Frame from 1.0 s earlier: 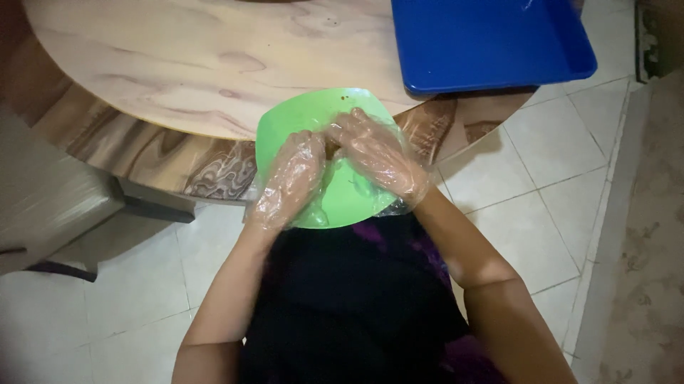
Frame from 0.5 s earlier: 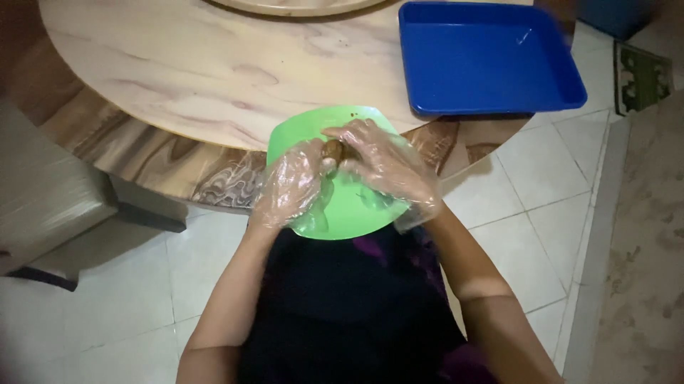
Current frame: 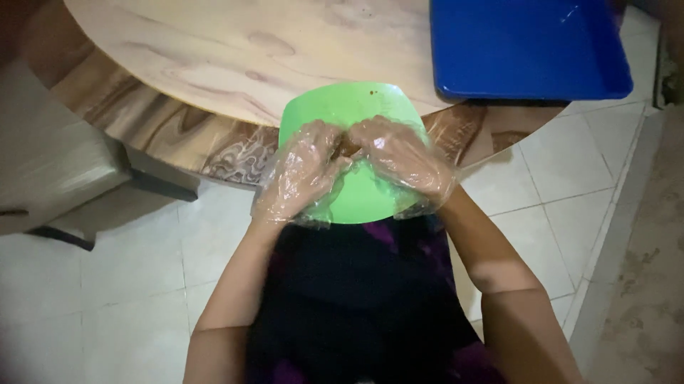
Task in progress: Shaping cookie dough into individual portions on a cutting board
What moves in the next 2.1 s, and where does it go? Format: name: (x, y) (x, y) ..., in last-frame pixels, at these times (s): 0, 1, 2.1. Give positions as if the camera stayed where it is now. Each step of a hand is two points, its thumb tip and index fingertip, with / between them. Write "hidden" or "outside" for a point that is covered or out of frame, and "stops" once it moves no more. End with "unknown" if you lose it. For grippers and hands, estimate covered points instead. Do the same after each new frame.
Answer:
right hand: (365, 137)/(345, 137) (361, 167)/(355, 118) (355, 150)/(353, 141)

